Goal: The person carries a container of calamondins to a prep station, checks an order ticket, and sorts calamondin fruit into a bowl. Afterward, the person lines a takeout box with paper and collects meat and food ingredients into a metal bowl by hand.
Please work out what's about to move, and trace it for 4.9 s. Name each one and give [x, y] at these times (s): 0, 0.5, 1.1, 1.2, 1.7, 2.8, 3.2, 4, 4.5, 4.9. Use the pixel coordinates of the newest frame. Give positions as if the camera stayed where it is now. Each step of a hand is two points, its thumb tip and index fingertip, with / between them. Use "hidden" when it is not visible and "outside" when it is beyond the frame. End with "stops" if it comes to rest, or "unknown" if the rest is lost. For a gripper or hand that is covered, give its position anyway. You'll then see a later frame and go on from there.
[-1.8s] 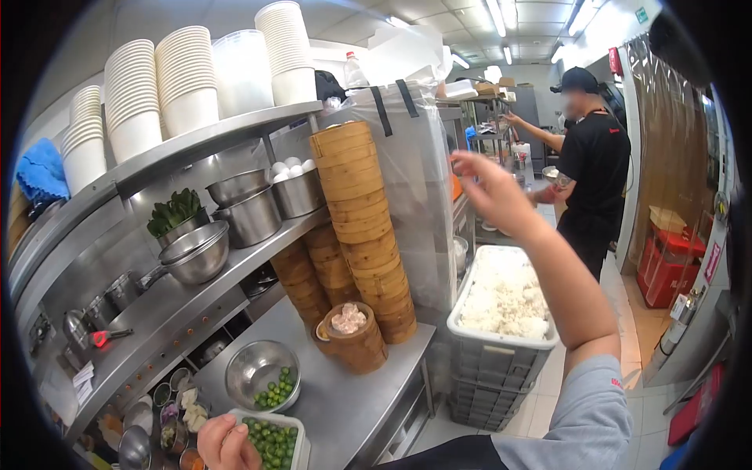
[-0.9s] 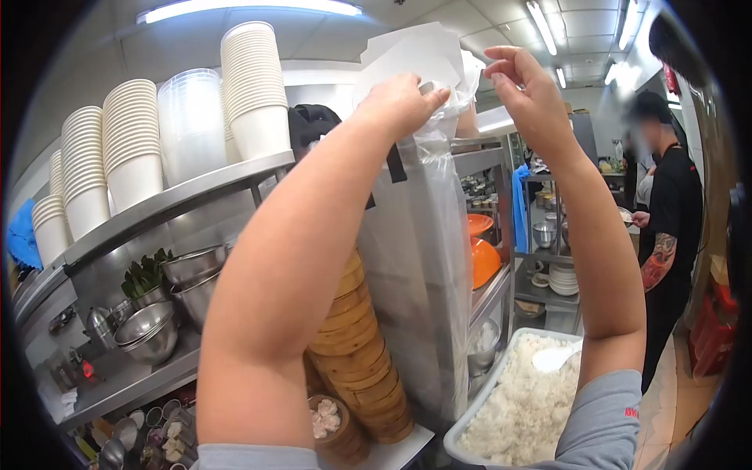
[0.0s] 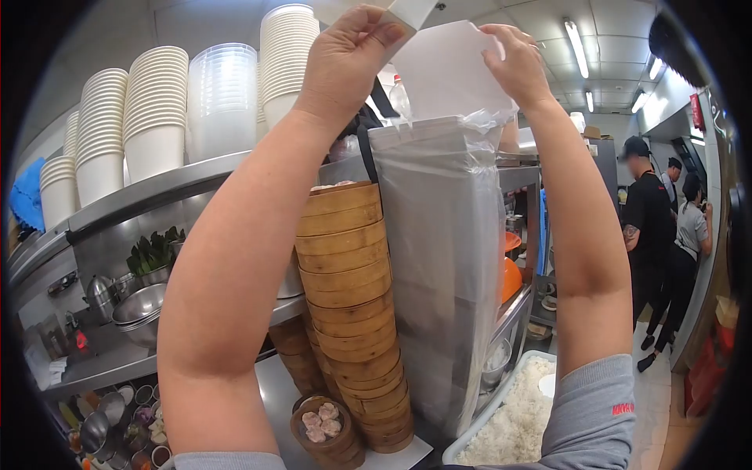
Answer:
white paper takeout box: [449, 73] [454, 75] [448, 77] [443, 64] [470, 50] [588, 121] [594, 283] outside outside outside
white paper takeout box: [394, 12] [371, 15] [355, 8] [350, 6] [330, 21] [464, 78] [467, 109] hidden hidden hidden
translucent liner sheet: hidden hidden hidden hidden [488, 73] [567, 130] [537, 335] outside outside outside
left hand: [401, 29]/[403, 32] [384, 40]/[387, 36] [371, 26]/[374, 28] [369, 26]/[372, 27] [352, 36]/[352, 33] [451, 106]/[433, 106] [466, 266]/[411, 182] outside outside outside
right hand: [489, 49]/[493, 27] [499, 51]/[501, 33] [499, 56]/[506, 53] [490, 42]/[495, 37] [552, 12]/[564, 20] [641, 122]/[641, 118] [713, 246]/[709, 231] outside outside outside

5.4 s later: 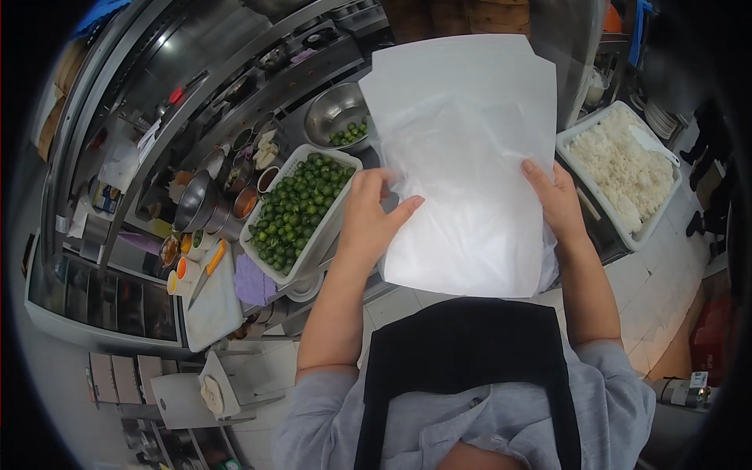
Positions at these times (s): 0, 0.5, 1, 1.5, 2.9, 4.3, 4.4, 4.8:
white paper takeout box: [463, 164] [462, 165] [462, 179] [456, 192] [453, 195] [411, 181] [415, 182] [414, 196]
translucent liner sheet: [458, 200] [454, 196] [460, 210] [450, 216] [459, 225] [429, 212] [430, 213] [430, 227]
left hand: [408, 191]/[393, 176] [392, 190]/[371, 170] [414, 214]/[423, 203] [423, 241]/[434, 225] [434, 247]/[441, 230] [390, 210]/[406, 211] [388, 212]/[404, 214] [387, 222]/[401, 225]
right hand: [526, 160]/[517, 154] [520, 164]/[514, 158] [517, 168]/[510, 160] [452, 267]/[445, 259] [467, 268]/[464, 239] [541, 216]/[536, 204] [539, 203]/[536, 194] [479, 206]/[485, 190]

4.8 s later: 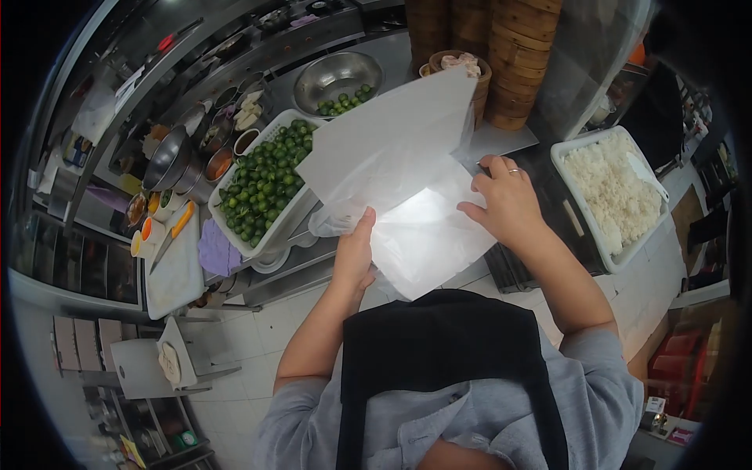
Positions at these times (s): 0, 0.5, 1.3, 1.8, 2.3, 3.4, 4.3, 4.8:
white paper takeout box: [405, 182] [406, 190] [430, 185] [431, 190] [424, 188] [237, 11] [365, 28] [320, 23]
translucent liner sheet: [417, 217] [419, 219] [435, 221] [433, 220] [430, 213] [258, 75] hidden hidden
left hand: [372, 205]/[385, 210] [375, 207]/[385, 209] [397, 212]/[402, 213] [404, 232]/[406, 226] [390, 231]/[402, 222] [203, 142]/[223, 144] [220, 202]/[219, 200] [193, 201]/[197, 199]
right hand: [473, 204]/[482, 188] [474, 182]/[473, 172] [454, 233]/[456, 198] [440, 255]/[429, 221] [417, 273]/[398, 237] [303, 61]/[295, 59] [363, 59]/[361, 55] [361, 35]/[362, 36]

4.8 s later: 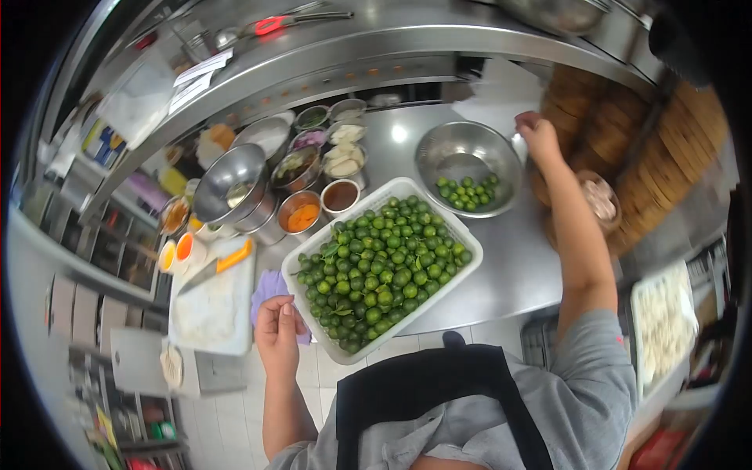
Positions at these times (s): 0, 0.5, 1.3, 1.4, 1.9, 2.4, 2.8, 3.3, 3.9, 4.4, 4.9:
white paper takeout box: [499, 100] hidden hidden hidden hidden hidden hidden [520, 111] stops
small steel mixing bowl: hidden hidden hidden hidden hidden hidden hidden [647, 35] [647, 35] [647, 35] [646, 16]
left hand: [287, 301]/[291, 296] [409, 385]/[397, 396] outside outside unknown
right hand: [518, 122]/[516, 122] [468, 422]/[471, 423] outside outside unknown

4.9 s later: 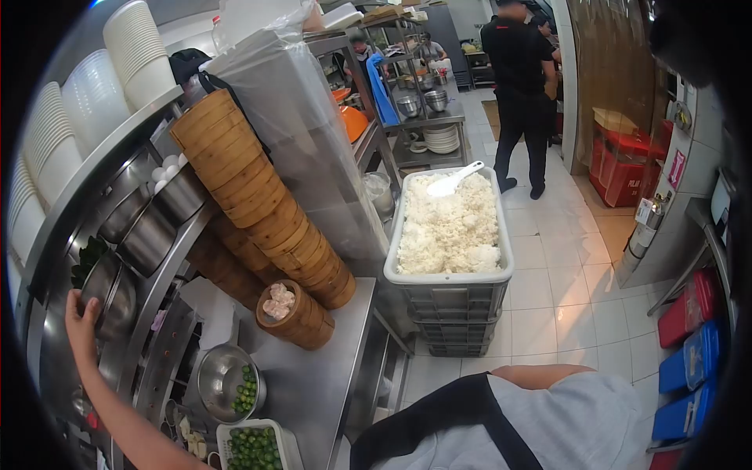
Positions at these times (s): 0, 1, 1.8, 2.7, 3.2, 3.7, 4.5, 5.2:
small steel mixing bowl: [103, 291] [530, 210] [563, 197] [494, 132] [453, 126] [430, 138] [361, 169] [359, 195]
left hand: [92, 296]/[84, 291] [536, 243]/[540, 236] [541, 178]/[538, 168] [491, 121]/[477, 122] [450, 125]/[450, 129] [430, 139]/[425, 144] [367, 167]/[365, 174] [364, 182]/[365, 184]
right hand: [463, 383]/[470, 381] [584, 324]/[582, 321] [575, 195]/[569, 198] [508, 125]/[501, 129] [466, 115]/[464, 121] [419, 135]/[416, 132] [342, 150]/[341, 151] [312, 208]/[311, 209]

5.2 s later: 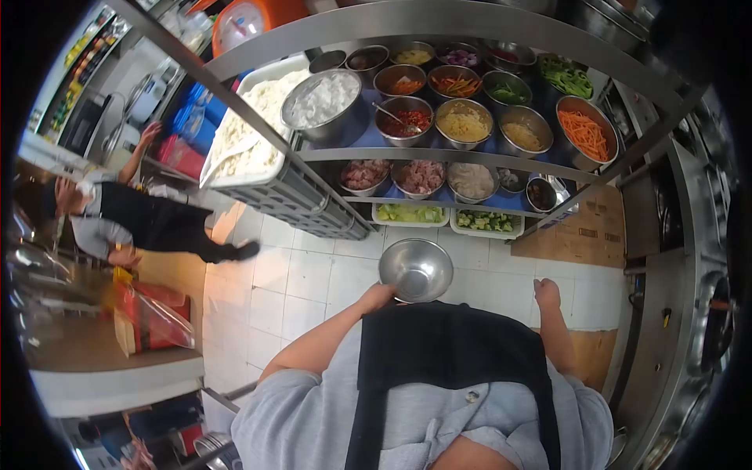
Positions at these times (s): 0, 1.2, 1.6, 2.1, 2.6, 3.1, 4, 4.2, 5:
small steel mixing bowl: [416, 270] [454, 277] [466, 262] [474, 252] [479, 256] [481, 238] [467, 252] [467, 255] [472, 250]
handful of meat strips: hidden hidden hidden hidden [538, 131] [520, 153] [466, 250] stops
left hand: [399, 290]/[402, 294] [455, 296]/[445, 292] [463, 280]/[453, 275] [470, 271]/[460, 265] [473, 273]/[464, 267] [475, 253]/[465, 247] [465, 267]/[455, 264] [465, 270]/[456, 268] [470, 265]/[458, 262]
right hand: [536, 280]/[540, 286] [527, 131]/[529, 121] [529, 129]/[531, 123] [532, 126]/[533, 122] [536, 119]/[536, 114] [516, 150]/[515, 148] [480, 236]/[477, 233] [482, 236]/[478, 233] [493, 219]/[490, 216]

